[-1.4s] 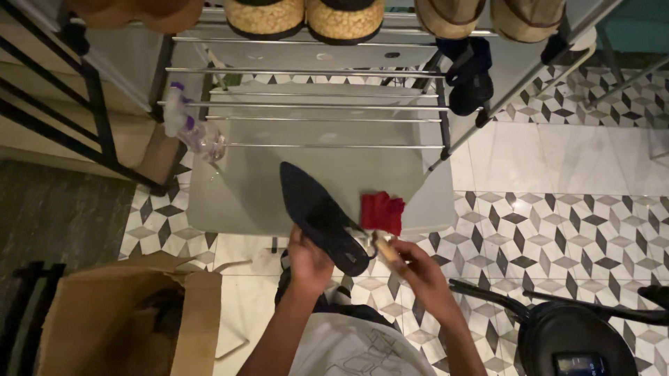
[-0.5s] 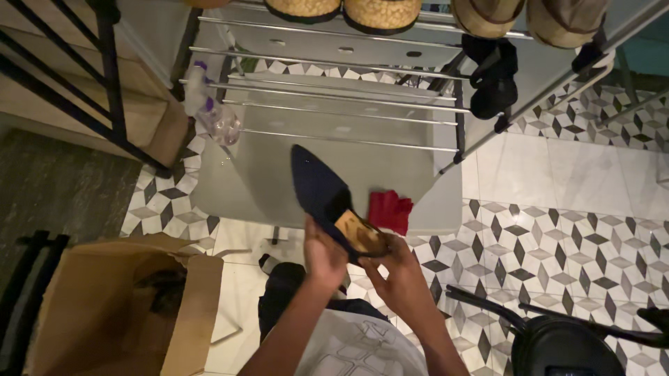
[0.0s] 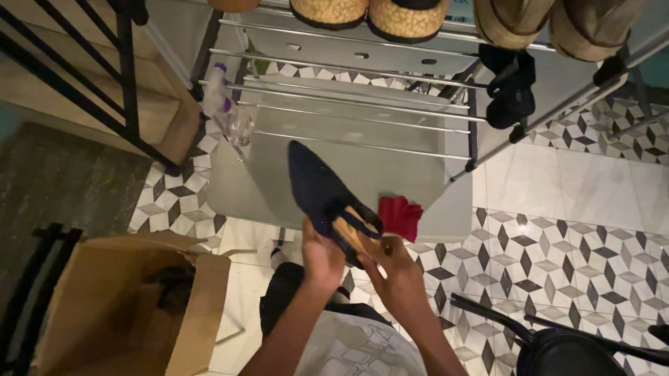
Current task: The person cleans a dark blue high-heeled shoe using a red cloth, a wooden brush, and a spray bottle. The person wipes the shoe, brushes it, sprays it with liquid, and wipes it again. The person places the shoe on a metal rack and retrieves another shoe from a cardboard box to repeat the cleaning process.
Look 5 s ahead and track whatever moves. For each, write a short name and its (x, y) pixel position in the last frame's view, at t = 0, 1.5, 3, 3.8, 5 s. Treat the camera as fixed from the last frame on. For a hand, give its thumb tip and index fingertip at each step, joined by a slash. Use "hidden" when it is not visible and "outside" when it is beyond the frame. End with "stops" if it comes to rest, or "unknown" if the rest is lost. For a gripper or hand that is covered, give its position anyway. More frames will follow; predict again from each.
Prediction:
dark blue high-heeled slingback shoe: (328, 201) (317, 198) (350, 206) (325, 198) (344, 203)
wooden brush: (355, 234) (411, 255) (366, 228) (336, 227) (355, 236)
left hand: (306, 214)/(328, 197) (291, 206)/(311, 192) (326, 223)/(351, 217) (302, 217)/(326, 205) (318, 220)/(341, 212)
right hand: (362, 260)/(364, 238) (431, 283)/(426, 259) (353, 227)/(363, 217) (335, 249)/(335, 224) (345, 243)/(352, 223)

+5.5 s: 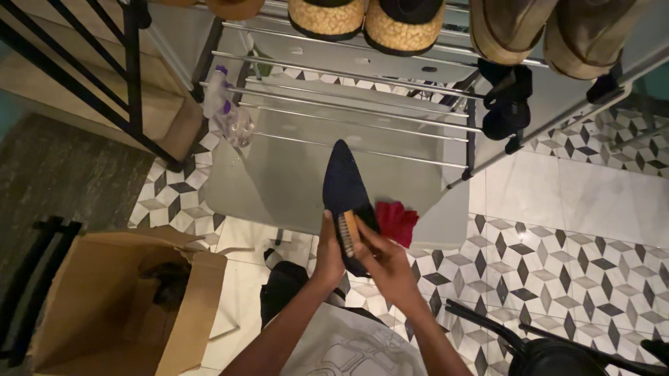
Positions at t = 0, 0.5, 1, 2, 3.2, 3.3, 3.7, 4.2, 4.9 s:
dark blue high-heeled slingback shoe: (348, 201) (358, 208) (376, 215) (377, 248) (371, 248) (364, 240) (327, 207) (308, 204) (286, 198)
wooden brush: (350, 234) (425, 225) (403, 233) (410, 219) (403, 217) (422, 201) (341, 264) (344, 262) (367, 258)
left hand: (326, 218)/(334, 209) (337, 211)/(338, 193) (359, 230)/(355, 201) (360, 255)/(361, 230) (351, 250)/(358, 230) (348, 246)/(351, 224) (313, 219)/(314, 194) (296, 221)/(284, 200) (271, 209)/(259, 192)
right hand: (357, 248)/(358, 220) (446, 248)/(428, 224) (399, 254)/(409, 232) (400, 237)/(428, 210) (394, 236)/(417, 208) (409, 215)/(437, 199) (342, 289)/(360, 254) (342, 285)/(361, 247) (361, 279)/(382, 250)

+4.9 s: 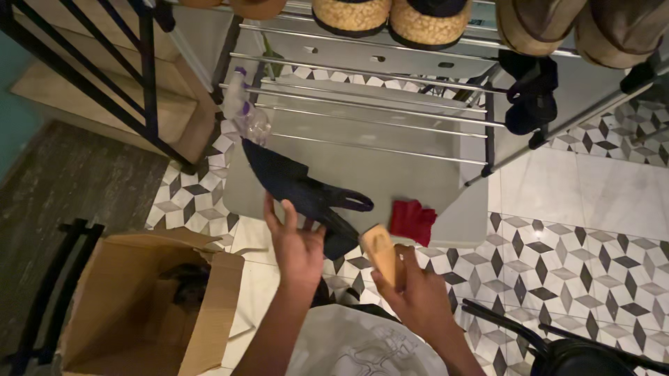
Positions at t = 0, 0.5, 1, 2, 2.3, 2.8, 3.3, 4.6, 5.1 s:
dark blue high-heeled slingback shoe: (299, 195) (294, 191) (302, 192) (304, 171) (307, 165) (309, 168) (316, 169) (349, 190) (343, 184)
wooden brush: (380, 254) (375, 256) (396, 250) (418, 234) (392, 235) (382, 234) (408, 235) (417, 228) (382, 265)
left hand: (285, 206)/(272, 190) (270, 197)/(274, 186) (273, 196)/(290, 184) (290, 181)/(282, 170) (300, 178)/(284, 167) (302, 178)/(284, 171) (305, 175)/(291, 172) (335, 184)/(357, 176) (325, 176)/(360, 168)
right hand: (376, 275)/(395, 246) (368, 277)/(390, 247) (378, 263)/(401, 245) (412, 245)/(415, 226) (377, 251)/(396, 236) (372, 251)/(391, 231) (394, 249)/(408, 240) (413, 249)/(411, 237) (382, 291)/(385, 258)

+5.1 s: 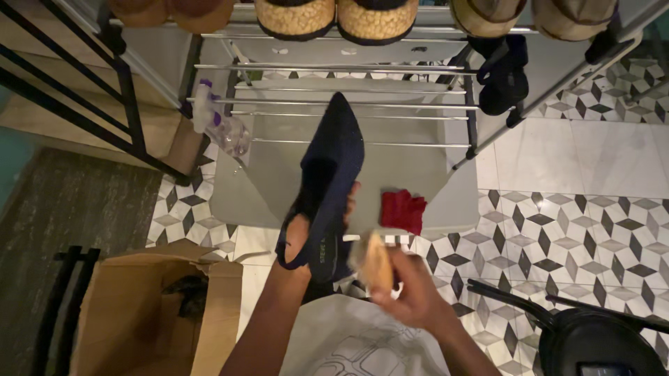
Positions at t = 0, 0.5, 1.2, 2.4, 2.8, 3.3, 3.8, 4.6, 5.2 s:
dark blue high-heeled slingback shoe: (326, 188) (335, 193) (347, 211) (346, 214) (322, 201) (330, 190) (341, 190) (347, 192) (316, 185)
wooden brush: (374, 264) (381, 251) (396, 209) (378, 247) (376, 279) (364, 234) (363, 235) (370, 231) (428, 234)
left hand: (306, 182)/(343, 169) (312, 215)/(341, 188) (325, 236)/(340, 212) (327, 216)/(355, 217) (300, 206)/(328, 193) (304, 207)/(321, 190) (308, 209)/(324, 195) (316, 214)/(324, 194) (283, 208)/(290, 184)
right hand: (376, 291)/(376, 257) (376, 271)/(387, 236) (390, 229)/(388, 215) (382, 255)/(387, 227) (389, 302)/(374, 268) (359, 262)/(366, 245) (362, 267)/(366, 234) (370, 262)/(373, 240) (435, 249)/(443, 227)

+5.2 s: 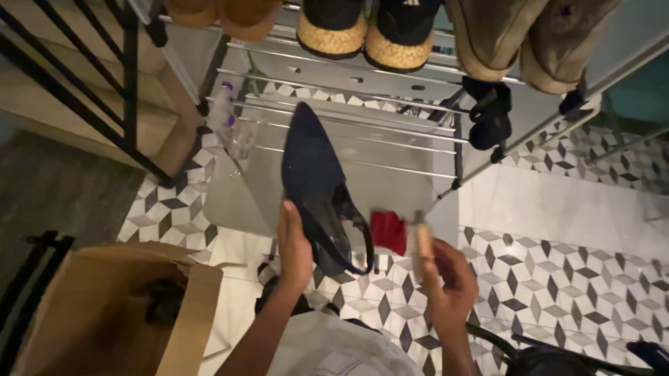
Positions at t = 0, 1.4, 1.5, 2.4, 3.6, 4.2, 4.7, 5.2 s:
dark blue high-heeled slingback shoe: (319, 190) (357, 214) (370, 207) (380, 225) (339, 197) (315, 210) (331, 225) (333, 228)
wooden brush: (420, 247) (435, 232) (448, 224) (395, 213) (390, 225) (398, 221) (346, 272) (384, 248)
left hand: (287, 208)/(292, 188) (363, 243)/(341, 199) (368, 243)/(348, 197) (372, 251)/(365, 209) (315, 203)/(338, 209) (325, 220)/(310, 207) (310, 236)/(318, 222) (330, 242)/(326, 220)
right hand: (426, 260)/(435, 241) (438, 252)/(441, 229) (445, 247)/(455, 222) (398, 244)/(395, 232) (379, 235)/(399, 214) (394, 242)/(412, 218) (352, 278)/(350, 269) (398, 271)/(385, 260)

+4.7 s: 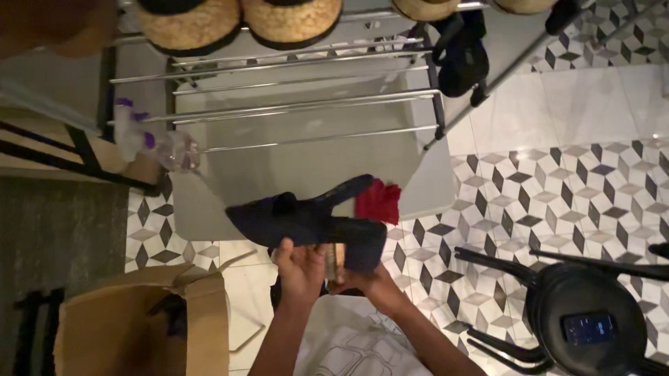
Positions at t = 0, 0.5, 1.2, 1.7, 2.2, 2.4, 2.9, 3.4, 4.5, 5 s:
dark blue high-heeled slingback shoe: (305, 222) (309, 224) (345, 229) (350, 232) (310, 248) (278, 260) (205, 290) (195, 283) (165, 242) (116, 245)
wooden brush: (336, 262) (372, 227) (442, 235) (425, 189) (429, 176) (425, 180) (398, 198) stops
clear spray bottle with purple nozzle: (157, 142) (157, 142) (157, 142) (157, 142) (157, 142) (157, 142) (157, 142) (168, 153) (92, 311) (107, 325)
left hand: (285, 240)/(292, 222) (308, 241)/(301, 216) (325, 238)/(340, 238) (328, 239)/(342, 246) (285, 257)/(297, 246) (254, 274)/(268, 260) (187, 308)/(201, 285) (177, 298)/(183, 281) (152, 266)/(163, 248) (101, 267)/(113, 243)
right hand: (341, 269)/(340, 257) (388, 249)/(373, 241) (448, 244)/(442, 224) (422, 190)/(426, 183) (427, 163)/(440, 164) (425, 167)/(445, 157) (284, 209)/(284, 186) (197, 147)/(204, 131) (163, 270)/(168, 266) (174, 290)/(176, 286)

